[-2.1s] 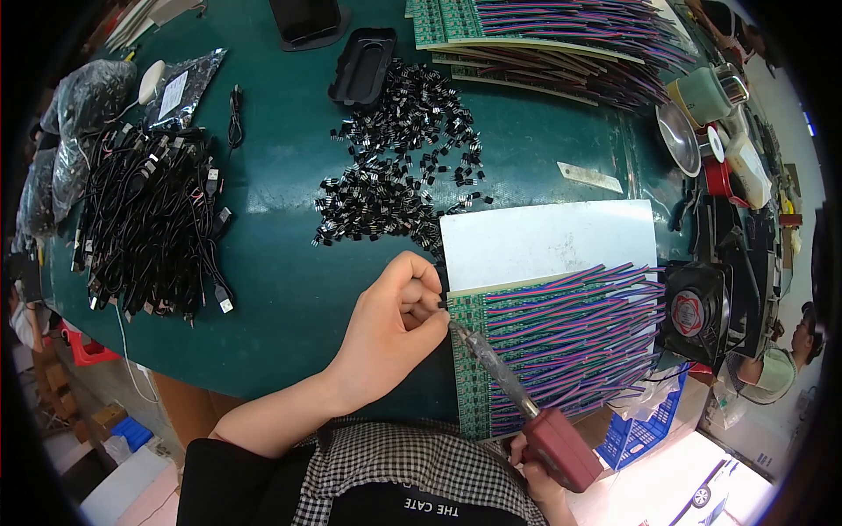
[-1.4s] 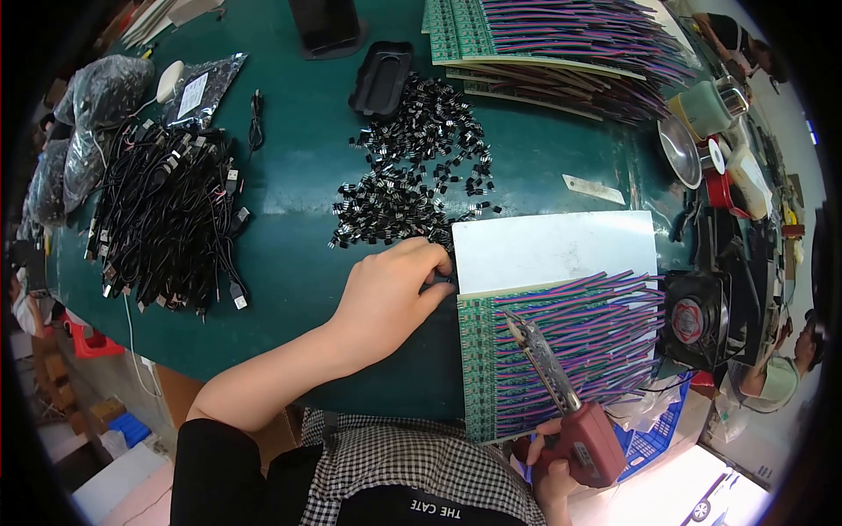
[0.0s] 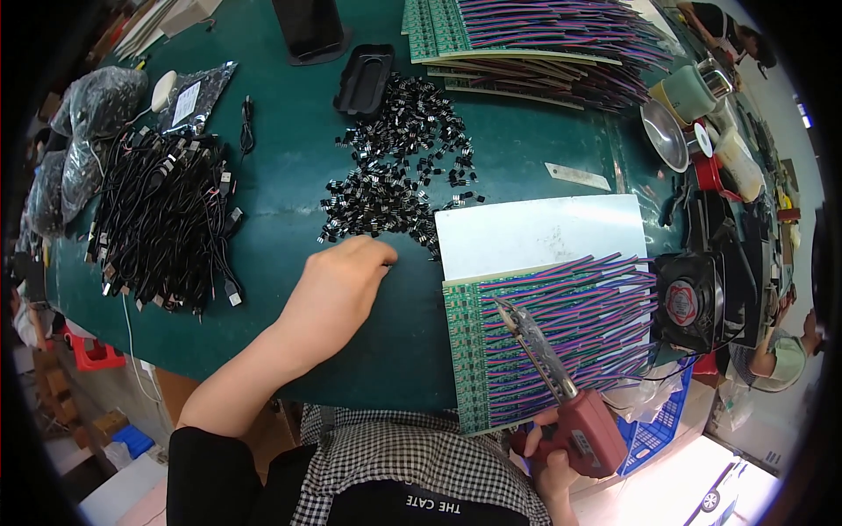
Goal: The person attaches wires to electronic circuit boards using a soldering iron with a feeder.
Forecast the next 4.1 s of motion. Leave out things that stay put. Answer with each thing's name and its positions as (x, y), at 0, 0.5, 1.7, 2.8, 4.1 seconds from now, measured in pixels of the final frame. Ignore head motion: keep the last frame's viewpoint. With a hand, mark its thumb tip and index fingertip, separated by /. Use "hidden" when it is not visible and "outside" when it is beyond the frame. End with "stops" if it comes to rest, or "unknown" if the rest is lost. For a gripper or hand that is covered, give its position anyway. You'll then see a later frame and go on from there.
red soldering gun with solder feeder: (580, 413) (574, 415) (547, 423) (542, 425) (569, 418)
small black three-pin component: (388, 264) (447, 325) (443, 319) (444, 317) hidden
left hand: (383, 272)/(386, 260) (438, 328)/(447, 319) (440, 319)/(429, 297) (441, 317)/(429, 296) (315, 244)/(315, 237)
right hand: (553, 463)/(555, 407) (545, 465)/(546, 409) (517, 461)/(519, 417) (509, 462)/(517, 426) (549, 463)/(551, 414)

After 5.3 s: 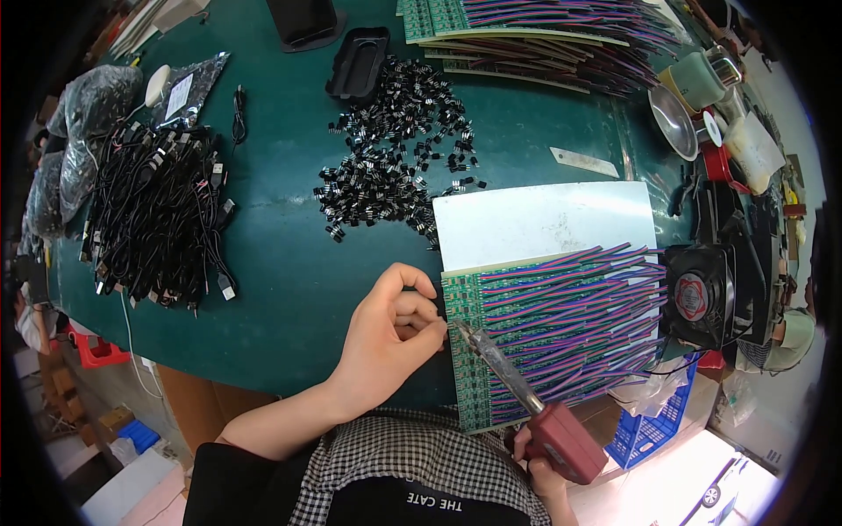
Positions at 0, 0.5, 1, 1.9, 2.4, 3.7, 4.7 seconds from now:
red soldering gun with solder feeder: (553, 425) (548, 424) (547, 431) (671, 489) (702, 472) (592, 417) (552, 429)
small black three-pin component: hidden hidden hidden hidden hidden (446, 347) (441, 327)
right hand: (520, 466)/(522, 421) (520, 461)/(520, 424) (517, 468)/(519, 429) (637, 506)/(645, 457) (682, 461)/(693, 440) (567, 468)/(561, 409) (529, 469)/(519, 434)

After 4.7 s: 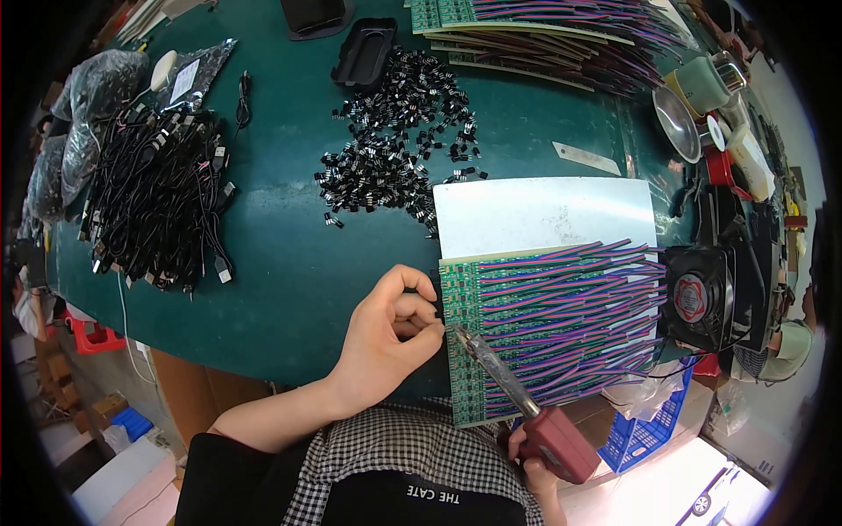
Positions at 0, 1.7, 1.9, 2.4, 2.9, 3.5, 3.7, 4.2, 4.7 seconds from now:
red soldering gun with solder feeder: (547, 427) (572, 428) (569, 423) (560, 429) (547, 433) (541, 433) (538, 437) (541, 437) (579, 431)
small black three-pin component: (334, 221) (334, 221) (335, 221) (423, 341) (443, 334) (442, 331) (442, 331) (442, 330) hidden
left hand: (439, 327)/(430, 300) (418, 305)/(408, 285) (340, 231)/(339, 213) (411, 330)/(407, 307) (441, 335)/(424, 317) (442, 336)/(426, 324) (442, 335)/(425, 324) (441, 336)/(425, 325) (439, 334)/(424, 312)
right hand: (523, 467)/(514, 431) (546, 468)/(543, 421) (547, 464)/(551, 416) (532, 472)/(531, 422) (517, 472)/(514, 432) (515, 467)/(514, 431) (511, 467)/(519, 430) (509, 467)/(514, 441) (556, 468)/(553, 420)

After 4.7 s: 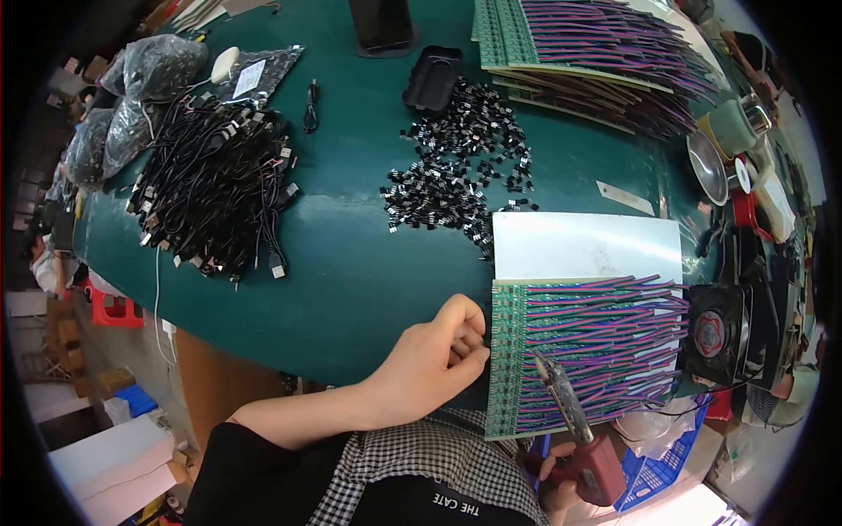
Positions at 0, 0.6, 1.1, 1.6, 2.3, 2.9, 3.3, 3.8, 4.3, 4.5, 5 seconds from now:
red soldering gun with solder feeder: (593, 455) (588, 450) (588, 451) (585, 465) (580, 464) (580, 460) (571, 462) (566, 461) stops
small black three-pin component: hidden (402, 227) (411, 248) (425, 238) (404, 246) stops
left hand: (480, 348)/(469, 326) (394, 235)/(391, 219) (401, 251)/(398, 235) (409, 242)/(413, 234) (474, 367)/(467, 357) (475, 367)/(468, 361) (479, 365)/(468, 360) stops
right hand: (569, 488)/(570, 444) (566, 484)/(574, 438) (565, 487)/(562, 440) (556, 501)/(566, 449) (550, 501)/(555, 450) (553, 496)/(544, 451) (535, 496)/(537, 455) (532, 486)/(532, 464) stops

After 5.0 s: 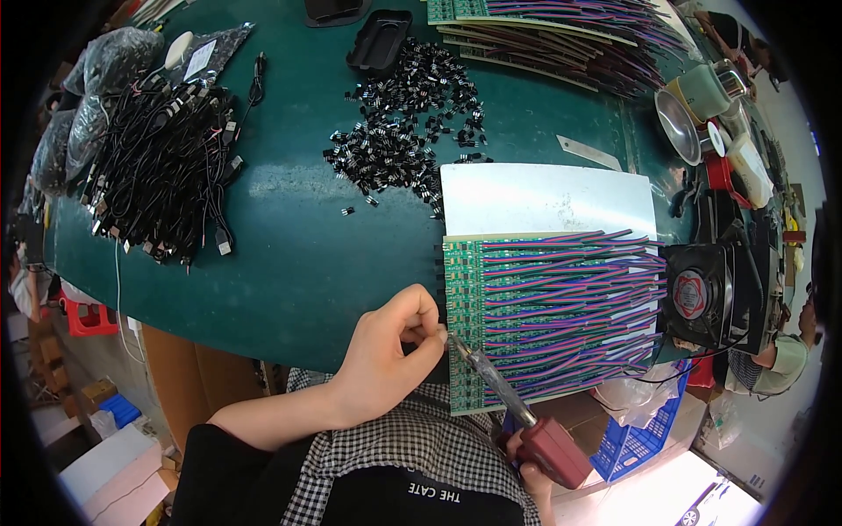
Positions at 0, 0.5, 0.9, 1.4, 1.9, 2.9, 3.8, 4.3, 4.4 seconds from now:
red soldering gun with solder feeder: (542, 437) (574, 432) (570, 432) (567, 436) (550, 438) (540, 434) (556, 440) (677, 457) (670, 433)
small black three-pin component: (347, 212) (347, 212) (383, 269) (437, 351) (443, 344) (441, 342) hidden hidden hidden
left hand: (440, 332)/(426, 330) (425, 317)/(411, 295) (343, 211)/(340, 202) (434, 350)/(417, 343) (439, 344)/(415, 345) (439, 343)/(414, 349) unknown
right hand: (511, 469)/(512, 437) (550, 470)/(552, 418) (545, 478)/(536, 422) (541, 480)/(533, 423) (524, 469)/(514, 441) (516, 468)/(510, 444) (536, 476)/(523, 433) (665, 477)/(678, 441) (669, 447)/(678, 419)

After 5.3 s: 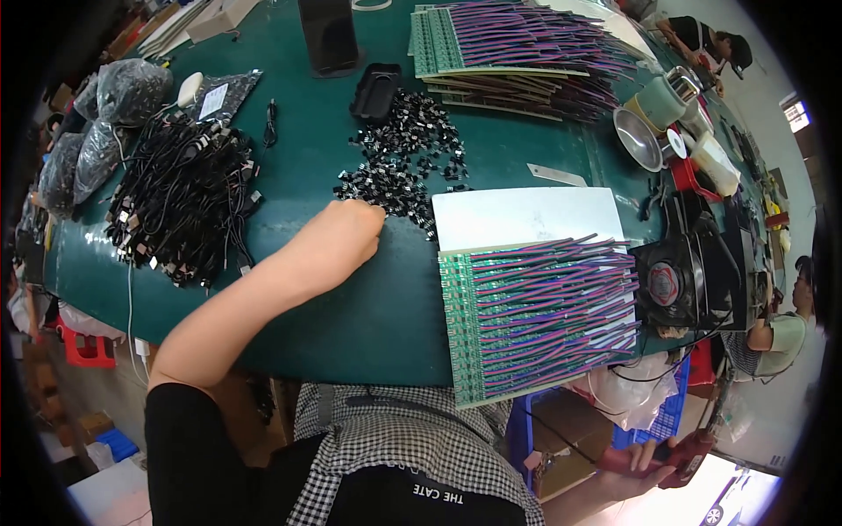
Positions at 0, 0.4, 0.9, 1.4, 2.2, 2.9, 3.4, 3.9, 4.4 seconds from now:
red soldering gun with solder feeder: (689, 451) (597, 435) (547, 448) (547, 451) (537, 452) (546, 451) (551, 444) (573, 435) (568, 436)
left hand: (374, 235)/(368, 230) (426, 352)/(412, 343) (443, 359)/(426, 348) (444, 357)/(428, 347) (444, 356)/(429, 347) (445, 356)/(428, 347) (444, 355)/(427, 347) (406, 287)/(395, 276) (374, 223)/(356, 216)
right hand: (670, 468)/(675, 440) (575, 470)/(572, 433) (515, 478)/(517, 454) (517, 482)/(521, 452) (503, 484)/(524, 442) (506, 482)/(522, 446) (514, 477)/(520, 442) (551, 469)/(550, 430) (547, 468)/(546, 431)

